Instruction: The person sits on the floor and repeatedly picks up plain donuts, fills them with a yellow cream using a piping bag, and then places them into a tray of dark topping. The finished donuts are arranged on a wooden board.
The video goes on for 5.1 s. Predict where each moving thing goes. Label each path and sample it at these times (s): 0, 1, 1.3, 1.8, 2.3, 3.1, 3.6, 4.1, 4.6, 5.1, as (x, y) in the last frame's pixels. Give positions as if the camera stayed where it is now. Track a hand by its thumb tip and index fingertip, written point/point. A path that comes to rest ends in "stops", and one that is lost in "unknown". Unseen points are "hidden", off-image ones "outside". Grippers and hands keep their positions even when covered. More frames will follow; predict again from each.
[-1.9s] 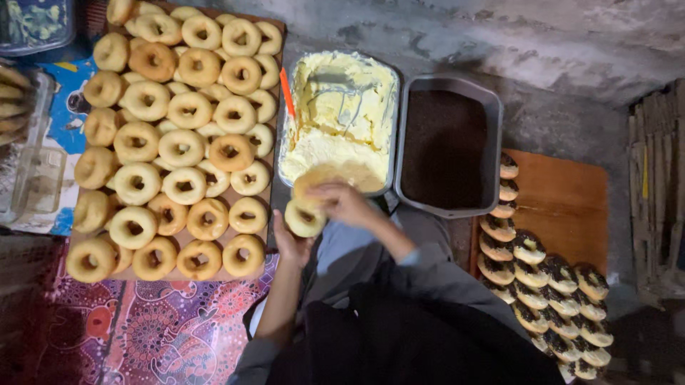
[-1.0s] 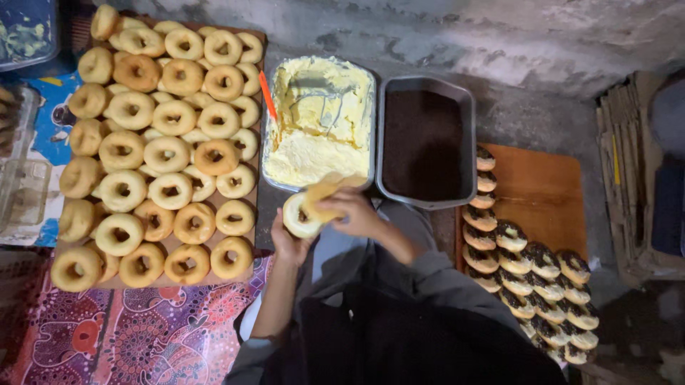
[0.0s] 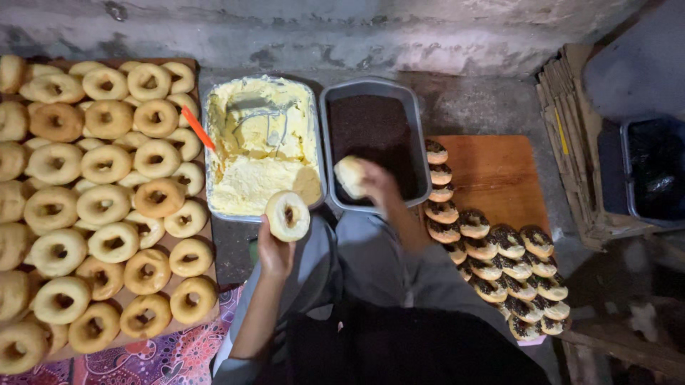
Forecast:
pale golden ring donut: (351, 176) (483, 202) (470, 207) stops
pale ring donut: (287, 216) (325, 232) (326, 233) (371, 183) (385, 183) (463, 185) stops
pale ring donut: (113, 242) (113, 242) (113, 242) (113, 242) (113, 242) (113, 242) (113, 242) (214, 205) (263, 213) (257, 205)
orange-brown ring donut: (158, 198) (158, 198) (158, 198) (158, 198) (158, 198) (158, 198) (149, 194) (196, 237) (234, 245) (254, 242)
left hand: (264, 216)/(284, 202) (300, 227)/(320, 218) (302, 229)/(324, 221) (313, 222)/(325, 221) (277, 232)/(289, 231) (172, 254)/(184, 251) (156, 204)/(131, 212) (198, 238)/(182, 230) (209, 244)/(232, 230) (229, 242)/(245, 227)
right hand: (353, 190)/(356, 163) (493, 206)/(492, 197) (484, 207)/(484, 206) (383, 183)/(376, 174) (397, 174)/(390, 170) (475, 180)/(480, 186) (461, 191)/(463, 189) (327, 182)/(317, 175) (269, 223)/(264, 212) (267, 219)/(257, 210)

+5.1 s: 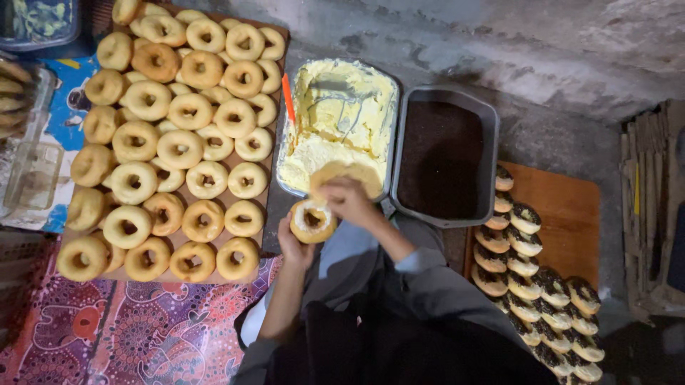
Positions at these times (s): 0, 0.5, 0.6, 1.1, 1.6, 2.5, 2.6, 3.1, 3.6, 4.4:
pale ring donut: (326, 186) (354, 176) (339, 187) (374, 195) (441, 184) (527, 204) stops
orange-brown ring donut: (312, 220) (313, 215) (318, 215) (345, 211) (367, 220) (386, 220) (392, 231) (432, 183) (483, 203) (525, 183)
left hand: (286, 213)/(304, 203) (291, 214)/(308, 204) (291, 211)/(310, 201) (323, 204)/(342, 197) (344, 210)/(361, 205) (360, 212)/(379, 211) (369, 219)/(387, 218) (341, 213)/(352, 214) (323, 221)/(336, 222) (226, 256)/(235, 255)
right hand: (329, 202)/(322, 191) (335, 194)/(330, 182) (337, 202)/(330, 188) (389, 209)/(382, 185) (449, 187)/(447, 178) (544, 203)/(559, 201) (508, 207)/(516, 197) (438, 181)/(438, 173) (507, 206)/(498, 195) (544, 206)/(552, 201)

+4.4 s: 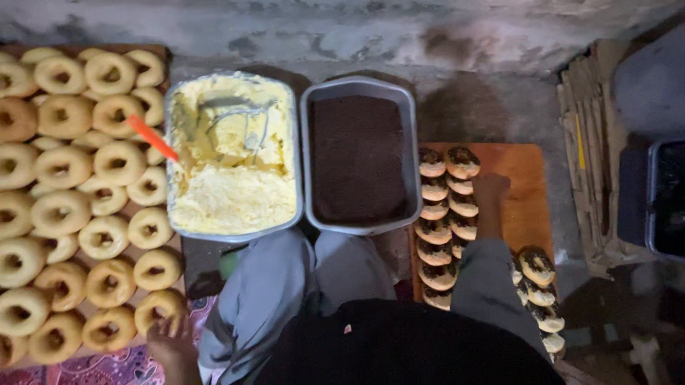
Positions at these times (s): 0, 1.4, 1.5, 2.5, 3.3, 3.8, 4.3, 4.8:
golden ring donut: (161, 312) (200, 278) (197, 284) (163, 308) (162, 313) (149, 324) (204, 280) (196, 279)
golden-brown ring donut: (109, 329) (237, 237) (232, 262) (185, 284) (177, 286) (196, 272) (223, 248) (242, 248)
left hand: (147, 312)/(160, 306) (198, 275)/(191, 275) (180, 280)/(189, 272) (152, 316)/(167, 291) (142, 315)/(157, 283) (143, 327)/(150, 301) (192, 279)/(203, 257) (179, 287)/(194, 263)
right hand: (479, 176)/(487, 169) (237, 268)/(233, 251) (227, 292)/(222, 272) (168, 321)/(155, 298) (173, 337)/(137, 323) (189, 291)/(177, 279) (227, 281)/(209, 257) (241, 280)/(221, 270)

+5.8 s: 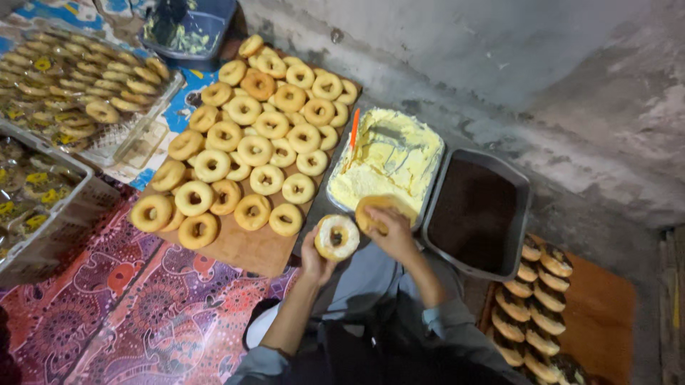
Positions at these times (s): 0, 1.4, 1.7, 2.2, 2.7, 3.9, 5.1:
golden ring donut: (336, 237) (468, 280) (472, 296) (427, 242) (351, 231) (348, 227) (320, 228)
golden-brown ring donut: (377, 215) (468, 270) (473, 288) (412, 239) (386, 206) (361, 230) (290, 264)
left hand: (318, 227)/(337, 219) (314, 264)/(319, 246) (328, 224)/(332, 197) (364, 231)/(365, 223) (328, 221)/(352, 216) (332, 214)/(355, 208) (305, 281)/(291, 263)
right hand: (366, 235)/(364, 214) (499, 288)/(479, 261) (504, 300)/(483, 273) (435, 251)/(434, 230) (373, 227)/(371, 207) (367, 243)/(364, 224) (332, 224)/(312, 219)

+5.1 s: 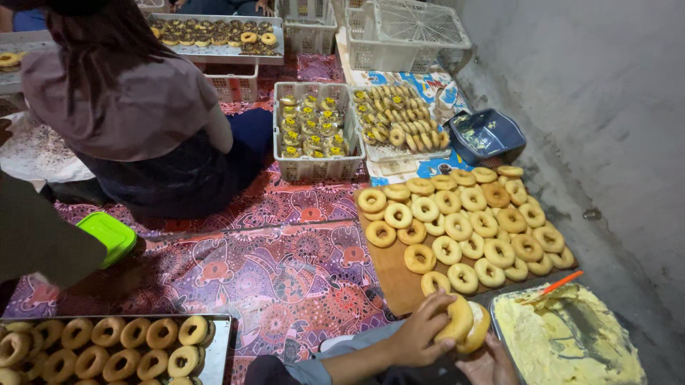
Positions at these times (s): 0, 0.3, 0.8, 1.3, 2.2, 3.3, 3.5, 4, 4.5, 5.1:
golden ring donut: (473, 326) (441, 309) (441, 309) (479, 316) (524, 357) (531, 349) (553, 349) (570, 383) outside outside
golden-brown ring donut: (452, 320) (459, 317) (459, 309) (487, 330) (534, 371) outside (519, 369) outside outside outside
left hand: (453, 342)/(450, 320) (438, 307)/(447, 301) (432, 297)/(453, 304) (455, 301)/(477, 313) (490, 340)/(513, 354) (475, 332)/(502, 352) (482, 335)/(507, 357) (472, 336)/(488, 356) (485, 364)/(498, 384) outside
right hand: (489, 333)/(471, 314) (456, 333)/(468, 306) (450, 329)/(459, 305) (476, 350)/(485, 328) (511, 377)/(521, 357) outside/(527, 377) outside/(502, 376) outside outside outside

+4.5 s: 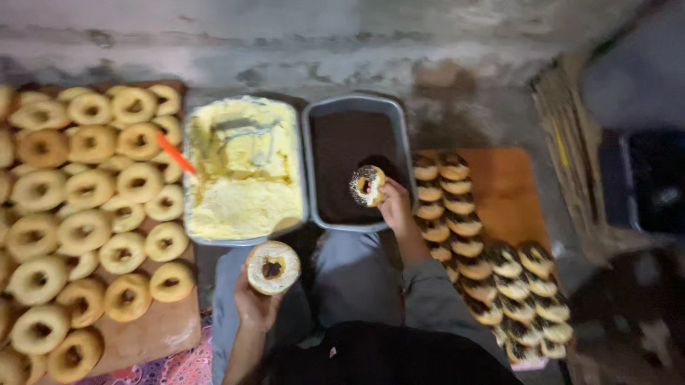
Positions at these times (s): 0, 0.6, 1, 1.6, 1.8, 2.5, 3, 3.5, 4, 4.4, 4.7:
golden ring donut: (272, 267) (361, 263) (354, 261) (381, 277) (360, 212) (419, 200) (534, 206) (496, 233) (424, 285) stops
golden-brown ring donut: (367, 186) (520, 238) (508, 234) (495, 233) stops
light golden ring donut: (171, 282) (171, 282) (171, 282) (171, 282) (171, 282) (171, 282) (171, 282) (171, 282) (123, 289) (240, 291) (233, 277)
golden-brown ring donut: (127, 296) (127, 296) (127, 296) (127, 296) (127, 296) (127, 296) (127, 296) (127, 296) (205, 275) (258, 261) (253, 263)
left hand: (242, 266)/(263, 252) (294, 255)/(314, 244) (289, 259)/(311, 246) (333, 253)/(348, 254) (286, 251)/(305, 250) (233, 262)/(256, 255) (164, 303)/(176, 288) (121, 344)/(121, 332) (122, 289)/(114, 282) (228, 293)/(216, 279) (209, 278)/(211, 272)
right hand: (381, 189)/(373, 178) (525, 241)/(538, 233) (516, 229)/(522, 226) (382, 256)/(366, 245) (367, 199)/(353, 195) (433, 193)/(424, 188) (524, 204)/(523, 199) (502, 207)/(510, 217) (408, 207)/(409, 202) (277, 268)/(273, 248) (250, 275)/(249, 258)

